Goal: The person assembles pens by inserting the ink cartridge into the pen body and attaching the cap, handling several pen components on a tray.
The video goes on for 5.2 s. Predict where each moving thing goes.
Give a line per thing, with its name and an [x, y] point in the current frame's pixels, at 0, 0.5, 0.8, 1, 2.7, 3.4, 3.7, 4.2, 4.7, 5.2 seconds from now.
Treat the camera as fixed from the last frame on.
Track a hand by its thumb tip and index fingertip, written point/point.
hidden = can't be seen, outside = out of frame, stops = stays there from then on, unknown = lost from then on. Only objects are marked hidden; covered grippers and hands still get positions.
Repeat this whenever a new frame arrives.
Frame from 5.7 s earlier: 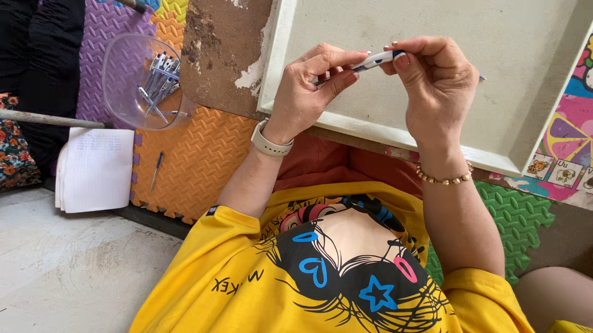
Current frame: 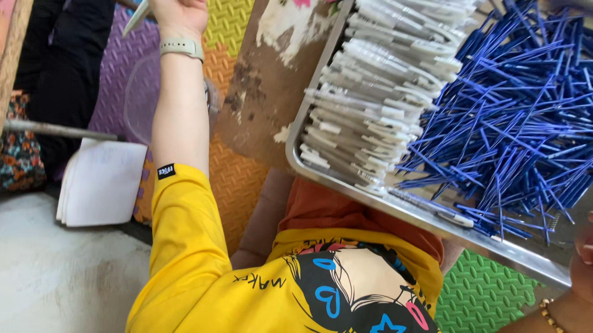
assembled white and blue pen: [432, 208] [432, 208] [432, 208] [432, 208] [173, 129] hidden hidden hidden hidden hidden
white plastic tray: hidden outside [236, 34] stops
metal tray of pen parts: hidden hidden hidden [448, 133] [425, 148] [451, 144] [465, 142] [465, 143] [471, 147] [497, 158]

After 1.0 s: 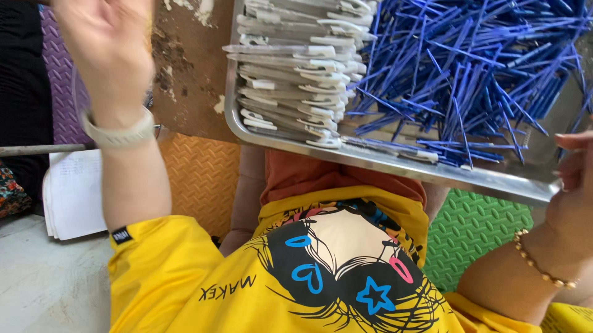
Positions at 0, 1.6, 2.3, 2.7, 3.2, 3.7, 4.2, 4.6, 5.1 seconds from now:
assembled white and blue pen: [393, 150] [125, 122] hidden hidden hidden hidden hidden hidden hidden
metal tray of pen parts: [412, 60] [381, 78] [405, 66] [419, 59] [411, 58] [416, 60] [429, 61] stops
clear pen barrel with white clip: hidden hidden hidden hidden hidden hidden hidden [284, 17] [399, 93]
left hand: outside/[151, 10] [104, 111]/[96, 96] [141, 110]/[131, 98] [239, 77]/[207, 31] [220, 46]/[203, 8] [217, 49]/[204, 11] [264, 36]/[261, 5] [294, 28]/[289, 8] [389, 97]/[409, 74]
right hand: [592, 149]/[579, 131] [481, 149]/[476, 140] unknown

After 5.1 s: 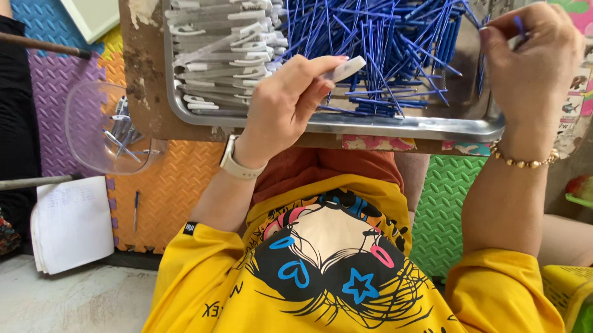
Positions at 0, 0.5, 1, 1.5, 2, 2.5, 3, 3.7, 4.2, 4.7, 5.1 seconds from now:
clear pen barrel with white clip: [332, 77] [338, 76] [340, 87] [340, 91] [336, 89] [332, 86] [334, 90] [326, 75] [325, 74] [333, 82] [336, 85]
blue ink cartridge: [520, 26] [479, 69] [436, 93] [413, 88] [405, 91] [451, 75] [441, 81] hidden hidden hidden hidden
dark blue pen plunger cap: hidden hidden hidden hidden hidden hidden hidden hidden [374, 92] [405, 65] [397, 69]
left hand: [324, 81]/[336, 60] [340, 80]/[349, 64] [343, 89]/[352, 76] [343, 92]/[354, 80] [337, 88]/[353, 79] [338, 96]/[355, 77] [339, 99]/[357, 78] [329, 87]/[346, 72] [330, 84]/[346, 71] [339, 89]/[353, 71] [341, 92]/[356, 74]
right hand: [486, 33]/[491, 31] [449, 75]/[465, 76] [398, 85]/[404, 81] [389, 85]/[380, 81] [380, 76]/[370, 65] [501, 62]/[442, 37] [485, 68]/[428, 49] [363, 107]/[374, 102] [369, 88]/[373, 82] [415, 63]/[426, 57] [402, 66]/[417, 62]

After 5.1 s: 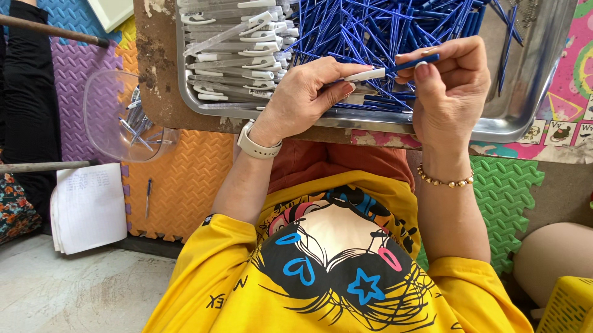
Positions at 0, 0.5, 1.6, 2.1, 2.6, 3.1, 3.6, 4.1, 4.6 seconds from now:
clear pen barrel with white clip: [348, 79] [349, 76] [350, 79] [350, 79] [351, 78] [353, 78] [132, 114] hidden hidden
dark blue pen plunger cap: [413, 63] [401, 63] [388, 71] [387, 71] [389, 68] [391, 68] [117, 98] hidden hidden
left hand: [354, 86]/[370, 67] [351, 83]/[368, 68] [354, 87]/[370, 70] [353, 86]/[371, 73] [354, 85]/[369, 69] [357, 88]/[371, 70] [140, 121]/[148, 110] [88, 94]/[66, 81] [319, 88]/[312, 91]
right hand: [419, 60]/[435, 56] [407, 60]/[421, 61] [385, 68]/[394, 67] [384, 70]/[391, 66] [391, 63]/[395, 64] [393, 65]/[397, 66] [397, 62]/[395, 71] [403, 60]/[400, 67] [371, 74]/[379, 71]

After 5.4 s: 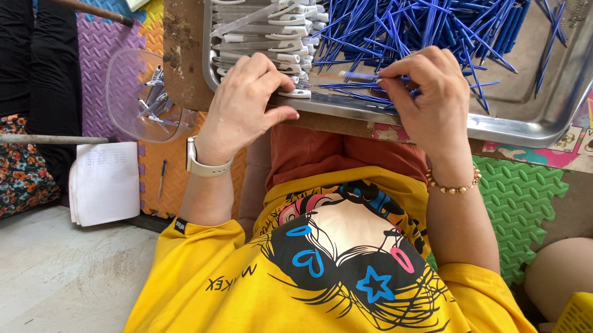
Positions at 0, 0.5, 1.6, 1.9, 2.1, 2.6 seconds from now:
clear pen barrel with white clip: [276, 92] [276, 94] [373, 64] stops
blue ink cartridge: hidden hidden hidden hidden [579, 3] [453, 62]
left hand: [296, 115]/[286, 88] [292, 113]/[289, 88] [393, 75]/[400, 59] [388, 73]/[397, 58] [386, 70]/[396, 56] [383, 72]/[390, 58]
right hand: [382, 75]/[386, 74] [401, 68]/[396, 60] outside unknown

